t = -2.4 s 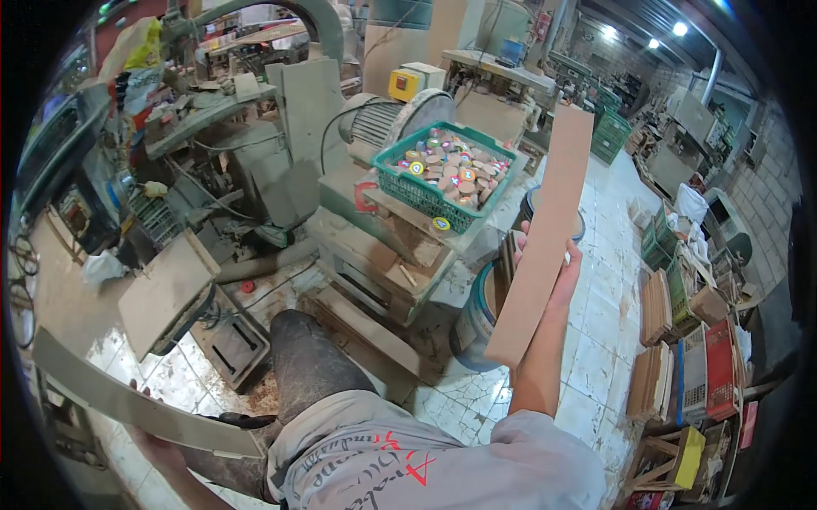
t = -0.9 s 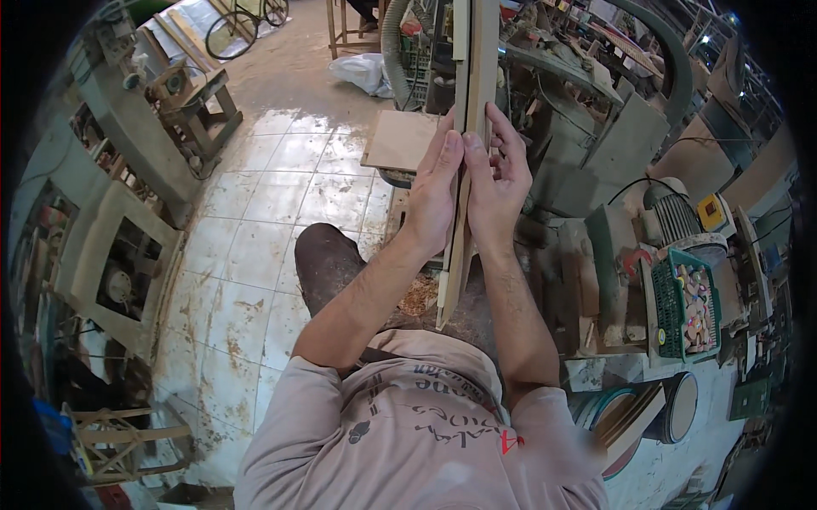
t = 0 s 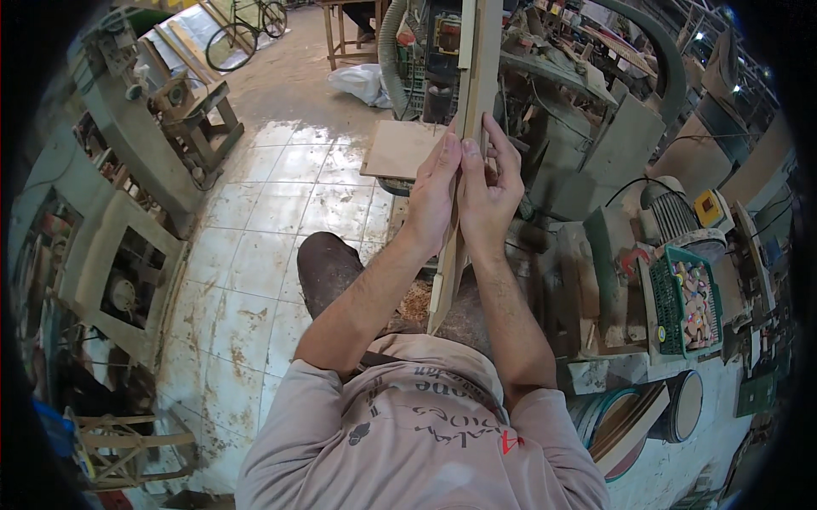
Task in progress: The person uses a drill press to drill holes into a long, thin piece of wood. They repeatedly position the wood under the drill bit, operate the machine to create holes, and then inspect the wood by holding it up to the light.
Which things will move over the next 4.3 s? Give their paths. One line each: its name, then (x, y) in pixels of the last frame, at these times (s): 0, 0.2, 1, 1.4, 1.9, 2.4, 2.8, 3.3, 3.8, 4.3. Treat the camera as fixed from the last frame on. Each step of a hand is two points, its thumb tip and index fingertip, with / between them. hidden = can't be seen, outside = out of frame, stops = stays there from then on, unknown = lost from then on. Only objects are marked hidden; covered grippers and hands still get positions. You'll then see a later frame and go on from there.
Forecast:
plain thin wooden plank: (474, 143) (479, 144) (470, 144) (455, 144) (449, 151) (447, 161) (457, 196) (474, 216) (464, 210) (412, 203)
wooden drilling jig with edge strips: (461, 143) (467, 144) (454, 143) (437, 144) (431, 151) (432, 161) (445, 196) (464, 212) (443, 195) (441, 205)
left hand: (448, 138)/(469, 120) (447, 134)/(481, 130) (433, 149)/(472, 147) (418, 155)/(456, 150) (414, 155)/(449, 156) (418, 161)/(447, 160) (440, 216)/(448, 190) (454, 243)/(463, 214) (451, 242)/(449, 215) (394, 219)/(418, 204)
right hand: (464, 147)/(484, 121) (468, 146)/(487, 121) (454, 170)/(474, 138) (440, 178)/(458, 145) (435, 188)/(452, 155) (434, 205)/(451, 172) (554, 92)/(521, 78) (542, 45)/(504, 95) (519, 45)/(493, 78) (437, 155)/(432, 119)

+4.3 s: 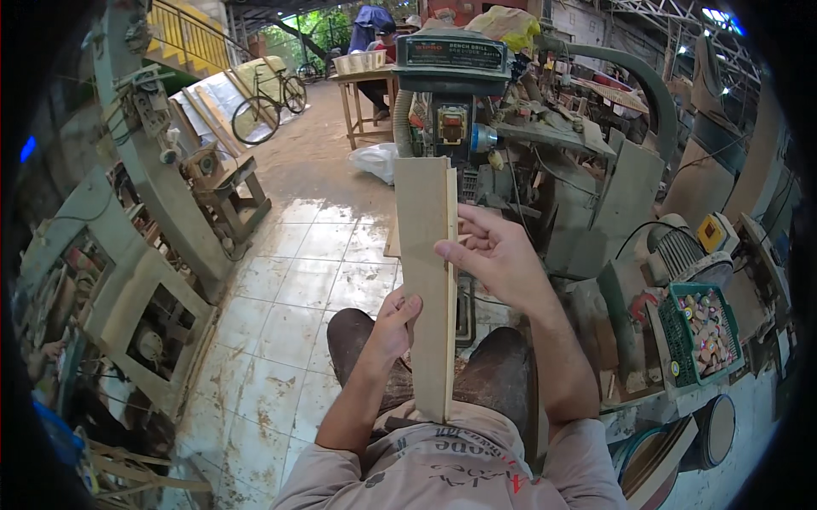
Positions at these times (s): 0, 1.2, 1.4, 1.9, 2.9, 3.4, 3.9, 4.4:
plain thin wooden plank: (428, 283) (422, 287) (417, 289) (422, 297) (364, 271) (366, 292) (377, 297) (392, 286)
wooden drilling jig with edge strips: (452, 283) (447, 286) (440, 288) (444, 296) (373, 262) (372, 284) (384, 286) (400, 263)
left hand: (414, 297)/(434, 282) (423, 210)/(414, 165) (429, 193)/(435, 174) (431, 202)/(435, 170) (315, 228)/(339, 226) (288, 239)/(310, 243) (301, 243)/(317, 244) (332, 255)/(333, 246)
right hand: (444, 243)/(439, 211) (429, 246)/(424, 225) (424, 250)/(418, 228) (428, 254)/(422, 232) (449, 367)/(449, 341) (448, 369)/(454, 341) (456, 365)/(461, 340) (480, 332)/(475, 313)

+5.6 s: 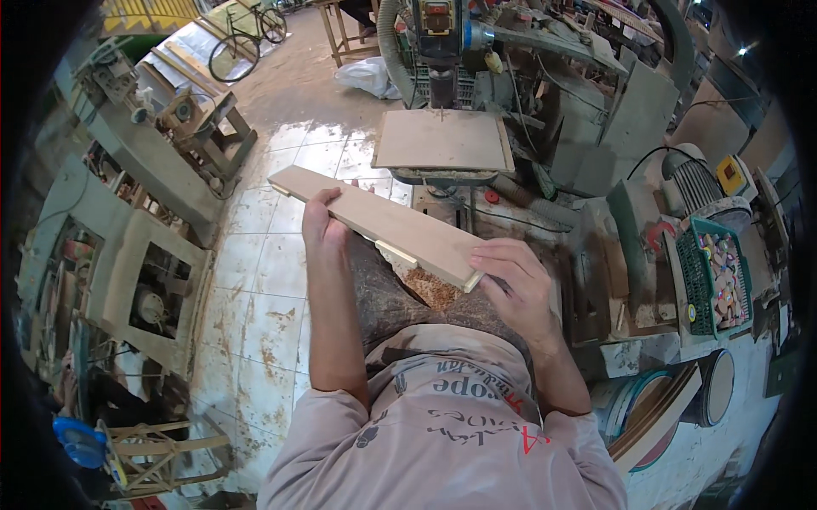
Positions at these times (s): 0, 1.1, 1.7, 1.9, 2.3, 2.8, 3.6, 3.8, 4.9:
wooden drilling jig with edge strips: (380, 244) (280, 164) (395, 243) (375, 243) (414, 216) (422, 213) (417, 203) stops
left hand: (337, 189)/(334, 186) (320, 195)/(287, 150) (368, 250)/(390, 225) (353, 241)/(367, 219) (403, 232)/(420, 215) (412, 217)/(408, 204) (409, 208)/(404, 194) stops
right hand: (481, 278)/(476, 263) (477, 260)/(470, 233) (424, 183)/(427, 168) (416, 170)/(433, 154) (435, 225)/(423, 231) (427, 243)/(422, 249) outside unknown

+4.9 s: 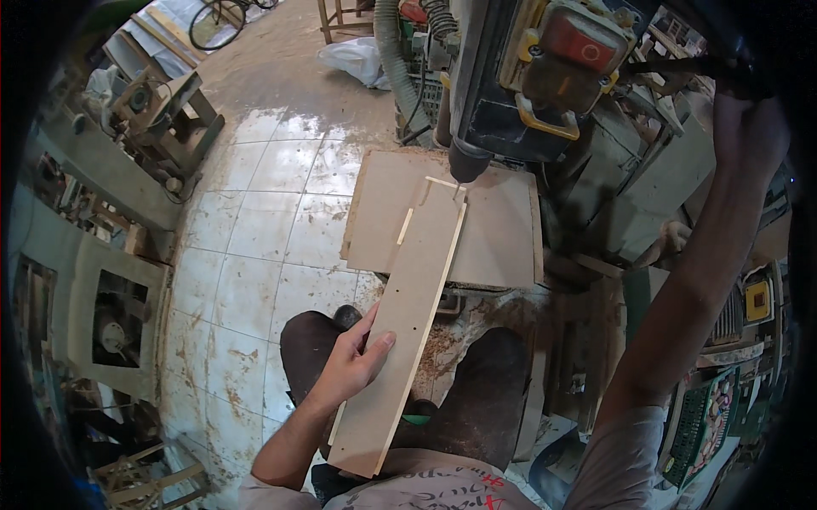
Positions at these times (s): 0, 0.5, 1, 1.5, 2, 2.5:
wooden drilling jig with edge strips: (403, 319) (403, 318) (401, 321) (405, 322) (432, 314) (468, 260)
drill press feed lever: hidden (710, 129) (644, 221) (703, 104) hidden hidden
left hand: (392, 338)/(385, 301) (393, 338)/(386, 302) (392, 338)/(386, 302) (394, 337)/(390, 301) (427, 320)/(412, 293) (419, 273)/(410, 238)

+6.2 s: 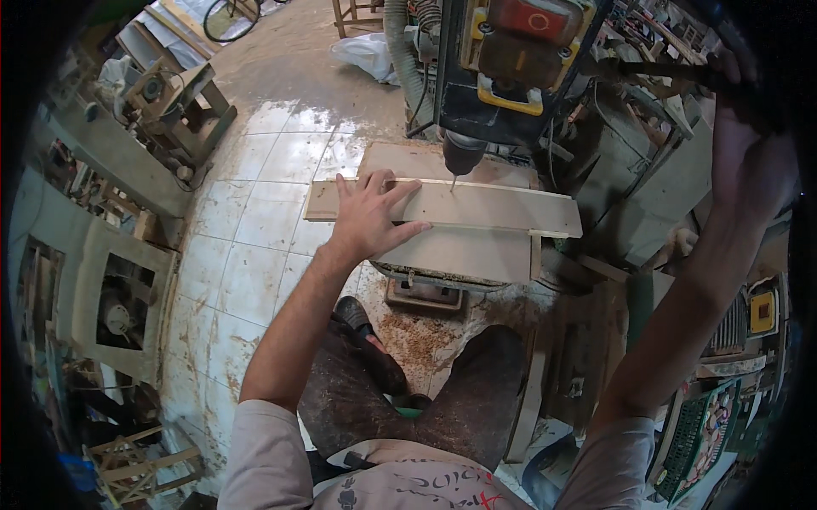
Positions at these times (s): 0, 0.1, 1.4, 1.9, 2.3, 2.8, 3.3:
wooden drilling jig with edge strips: (447, 205) (446, 205) (452, 204) (461, 190) stops
drill press feed lever: hidden (704, 87) hidden (689, 27) (696, 36) (700, 51) (701, 58)
left hand: (425, 228)/(411, 185) (425, 228)/(411, 185) (424, 227)/(416, 184) (447, 210)/(438, 171) stops

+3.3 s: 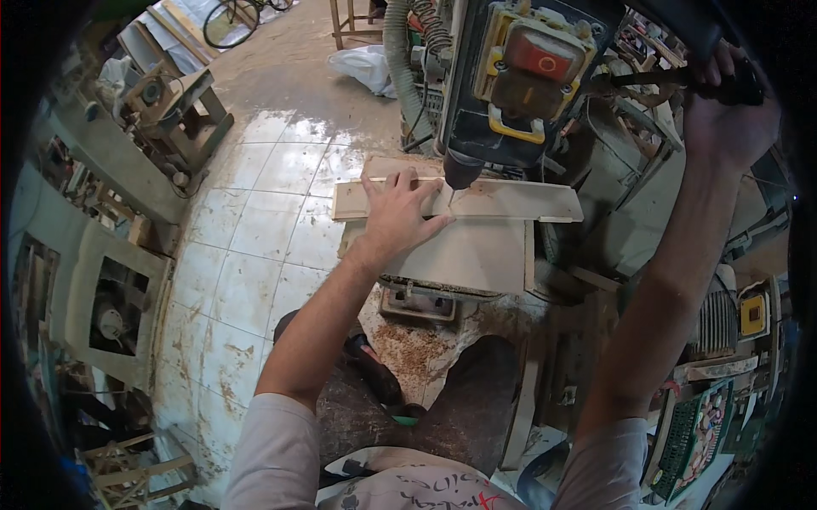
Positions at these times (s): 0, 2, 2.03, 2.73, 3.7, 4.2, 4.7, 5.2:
wooden drilling jig with edge strips: (458, 200) (431, 214) (422, 217) (380, 242) (350, 254) stops
drill press feed lever: (691, 78) (645, 36) (647, 39) (640, 41) hidden hidden (682, 71) (687, 93)
left hand: (448, 220)/(436, 184) (408, 240)/(391, 202) (400, 246)/(382, 207) (415, 259)/(408, 227) (406, 244)/(408, 214) stops

